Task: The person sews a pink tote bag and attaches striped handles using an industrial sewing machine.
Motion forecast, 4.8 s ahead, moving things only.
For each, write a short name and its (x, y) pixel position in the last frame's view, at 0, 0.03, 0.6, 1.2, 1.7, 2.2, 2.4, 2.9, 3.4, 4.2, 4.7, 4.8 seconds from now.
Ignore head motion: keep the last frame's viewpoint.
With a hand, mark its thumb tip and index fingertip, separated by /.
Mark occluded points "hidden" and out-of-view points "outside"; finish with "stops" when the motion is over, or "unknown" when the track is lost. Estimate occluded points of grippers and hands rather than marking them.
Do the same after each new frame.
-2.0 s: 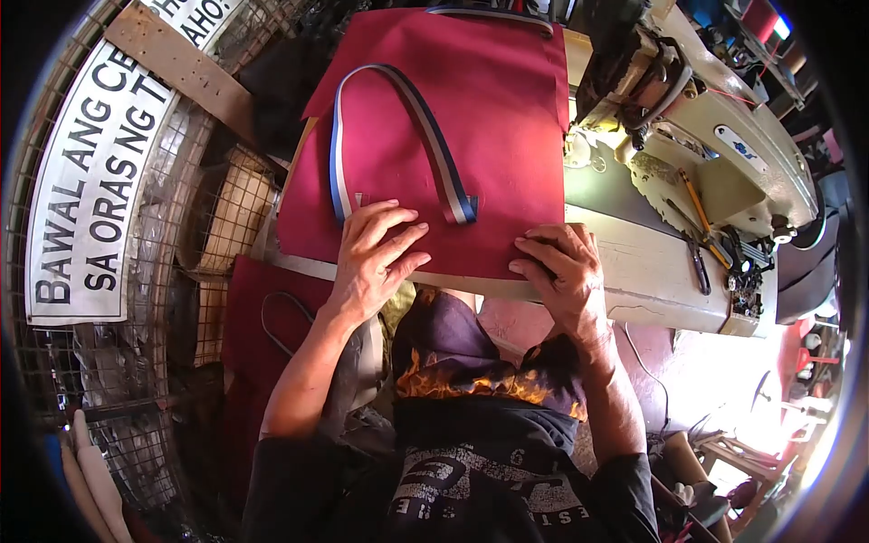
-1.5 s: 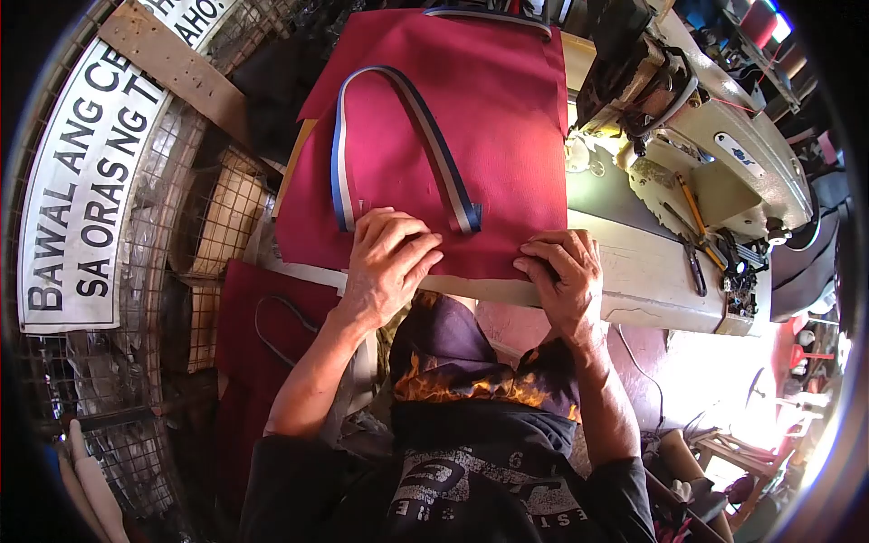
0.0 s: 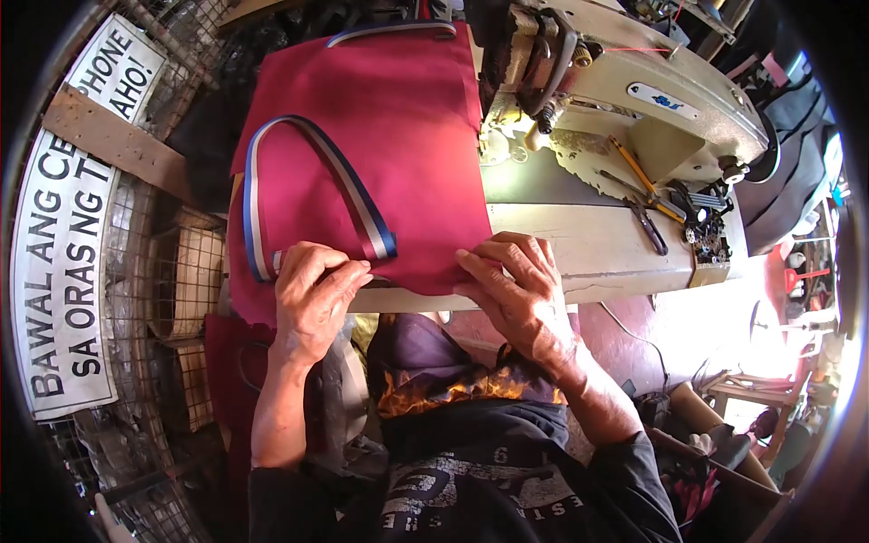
pink bag panel with striped handle (second): (367, 190) (367, 190) (328, 201) (288, 230) (355, 252) (334, 250) (338, 250) (339, 260) (343, 254) (348, 256) stops
left hand: (362, 279)/(364, 264) (360, 279)/(363, 264) (189, 239)/(181, 230) (324, 291)/(318, 269) (485, 302)/(474, 264) (474, 208)/(481, 181) (470, 198)/(481, 163) (467, 192)/(477, 158) (470, 182)/(477, 151) (472, 192)/(480, 154) (476, 198)/(478, 149) (473, 188)/(477, 142)
right hand: (468, 291)/(466, 257) (467, 290)/(463, 257) (297, 141)/(297, 141) (417, 187)/(395, 167) (511, 219)/(486, 189) (482, 231)/(491, 180) (484, 221)/(490, 168) (484, 213)/(491, 162) (547, 215)/(558, 161) (674, 216)/(685, 202) (673, 216)/(697, 195) (674, 218)/(697, 196)

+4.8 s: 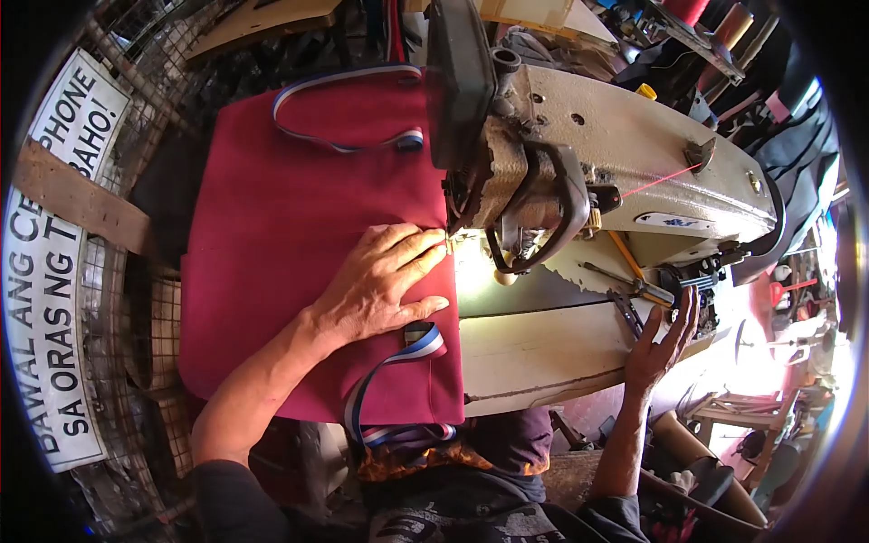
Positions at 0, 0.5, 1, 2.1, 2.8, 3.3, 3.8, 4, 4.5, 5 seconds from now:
pink bag panel with striped handle (first): (323, 163) (321, 143) (303, 149) (295, 144) (102, 351) (196, 385) (219, 348) (153, 405) (208, 477) outside
pink bag panel with striped handle (second): (319, 323) (323, 315) (347, 327) stops
left hand: (437, 301)/(443, 247) (435, 278)/(436, 227) (417, 187)/(424, 154) (422, 184)/(415, 144) (110, 356)/(112, 335) (196, 415)/(204, 400) (134, 342)/(118, 302) (75, 403)/(55, 373) (242, 496)/(223, 483) (217, 437)/(202, 423)
right hand: (661, 311)/(689, 288) (618, 329)/(629, 304) (550, 241)/(537, 226) (534, 238)/(535, 203) (473, 372)/(471, 343) (409, 380)/(367, 364) (394, 380)/(351, 374) (270, 413)/(228, 408) (291, 473)/(269, 463) (475, 479)/(467, 464)

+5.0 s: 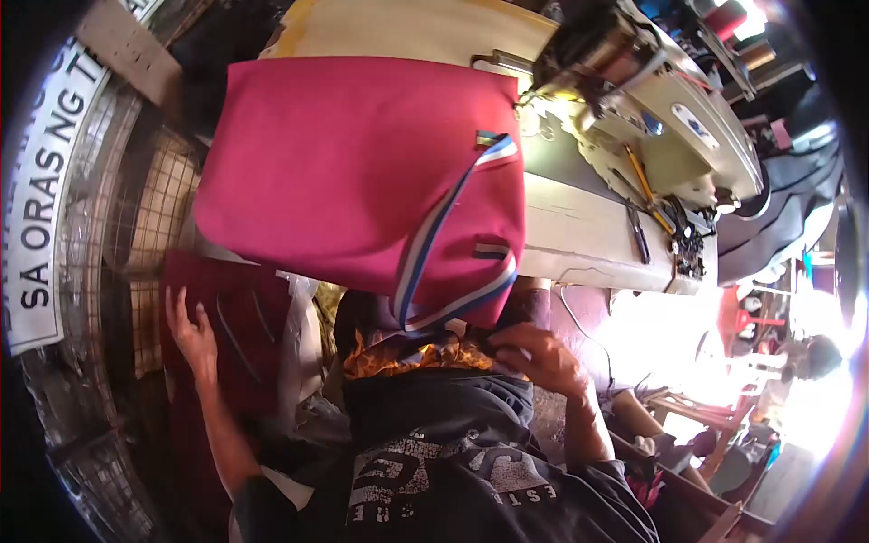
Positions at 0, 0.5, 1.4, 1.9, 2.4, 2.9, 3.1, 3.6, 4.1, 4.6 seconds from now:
pink bag panel with striped handle (second): (367, 176) (369, 172) (345, 154) (352, 141) (362, 118) (358, 122) (356, 123) (327, 138) (357, 132) (418, 93)
left hand: (197, 309)/(183, 291) (466, 346)/(490, 329) (470, 58)/(467, 41) (475, 10)/(456, 18) outside outside outside outside (522, 21)/(526, 6) (599, 232)/(622, 218)
right hand: (500, 356)/(492, 339) (510, 310)/(494, 294) (530, 73)/(531, 45) (538, 25)/(500, 3) (567, 21)/(532, 2) (566, 33)/(541, 8) (538, 54)/(533, 4) (469, 129)/(535, 5) (570, 96)/(591, 8) (607, 219)/(596, 208)

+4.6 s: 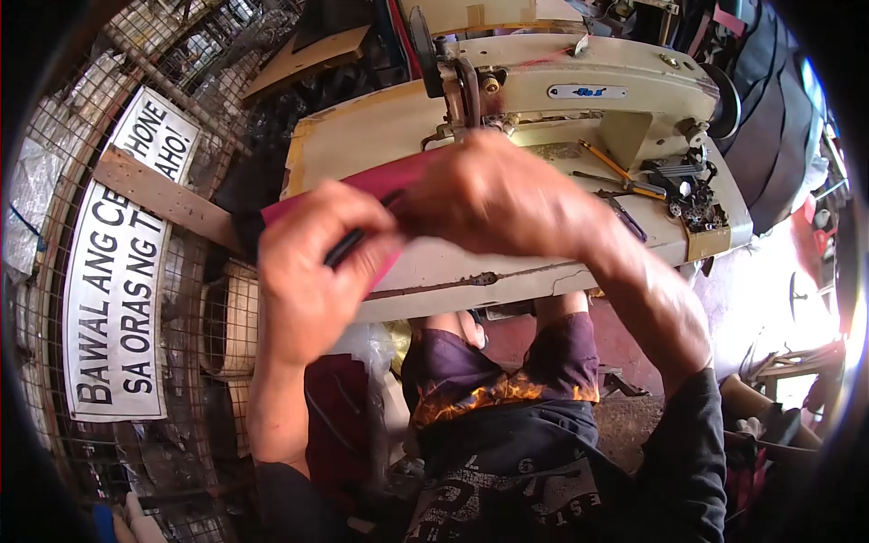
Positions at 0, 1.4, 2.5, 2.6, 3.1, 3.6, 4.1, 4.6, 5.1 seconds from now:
pink bag panel with striped handle (second): (373, 197) (389, 253) (390, 216) (388, 208) (386, 195) (385, 188) (385, 178) (382, 159) (380, 159)
left hand: (402, 250)/(390, 239) (483, 250)/(465, 203) (462, 208)/(459, 177) (460, 201)/(457, 171) (466, 213)/(468, 188) (469, 224)/(465, 196) (459, 224)/(464, 194) (456, 194)/(457, 169) (455, 189)/(457, 168)
right hand: (427, 237)/(425, 234) (511, 361)/(488, 330) (505, 299)/(483, 269) (501, 288)/(480, 258) (498, 276)/(473, 243) (497, 266)/(475, 235) (493, 254)/(472, 224) (485, 219)/(465, 194) (488, 227)/(476, 202)

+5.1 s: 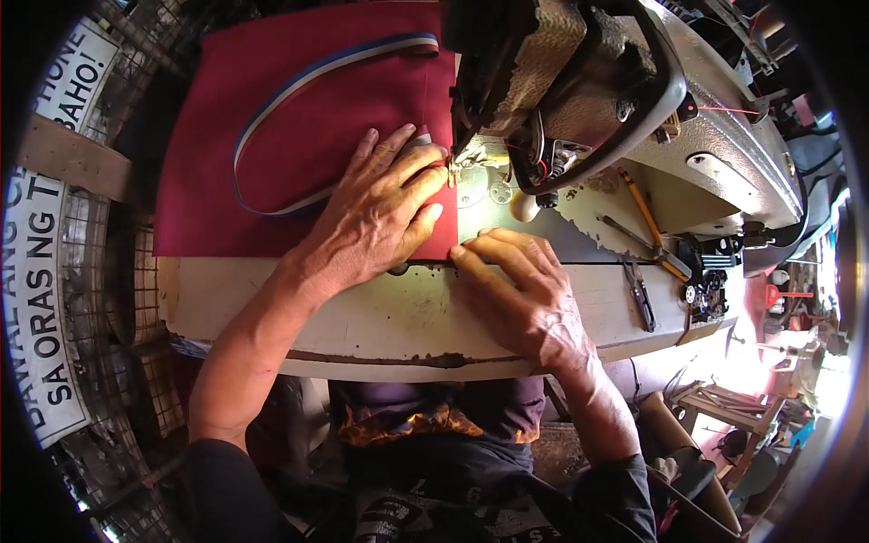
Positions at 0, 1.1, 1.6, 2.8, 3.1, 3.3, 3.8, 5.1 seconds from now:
pink bag panel with striped handle (second): (310, 133) (303, 128) (303, 128) (308, 101) stops
left hand: (430, 205)/(440, 171) (403, 234)/(427, 225) (433, 252)/(433, 226) (436, 194)/(440, 159) (436, 189)/(442, 154) (436, 180)/(441, 147) (428, 167)/(444, 144) (430, 166)/(440, 144)
right hand: (471, 288)/(465, 252) (474, 299)/(468, 258) (469, 298)/(464, 256) (554, 286)/(573, 234) (690, 283)/(712, 262) (693, 289)/(711, 266) unknown

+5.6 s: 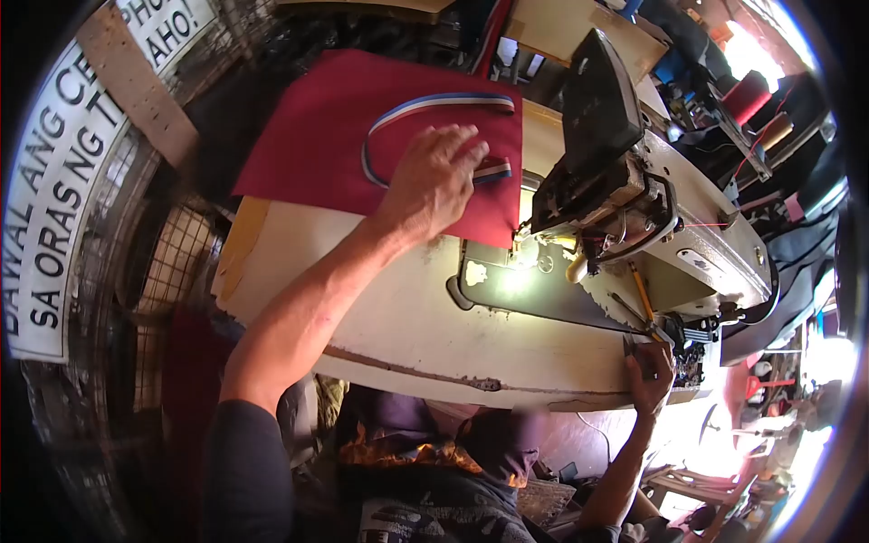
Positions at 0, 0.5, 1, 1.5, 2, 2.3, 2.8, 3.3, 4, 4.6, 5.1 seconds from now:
plain pink fabric panel: hidden hidden (174, 502) (174, 502) (174, 502) (174, 502) (174, 502) (174, 502) (171, 495) hidden (351, 194)
left hand: (465, 170)/(479, 146) (178, 313)/(181, 296) (230, 423)/(227, 418) (220, 441)/(210, 429) (279, 400)/(265, 381) (271, 390)/(267, 391) (307, 409)/(304, 395) (228, 495)/(216, 479) (141, 478)/(138, 475) unknown
right hand: (633, 356)/(641, 350) (650, 341)/(653, 333) (664, 333)/(665, 325) (667, 330)/(673, 321) (667, 331)/(669, 322) (668, 332)/(670, 323) (665, 330)/(669, 324) (666, 328)/(674, 319) (665, 328)/(669, 319) (629, 366)/(641, 332) (439, 378)/(456, 325)

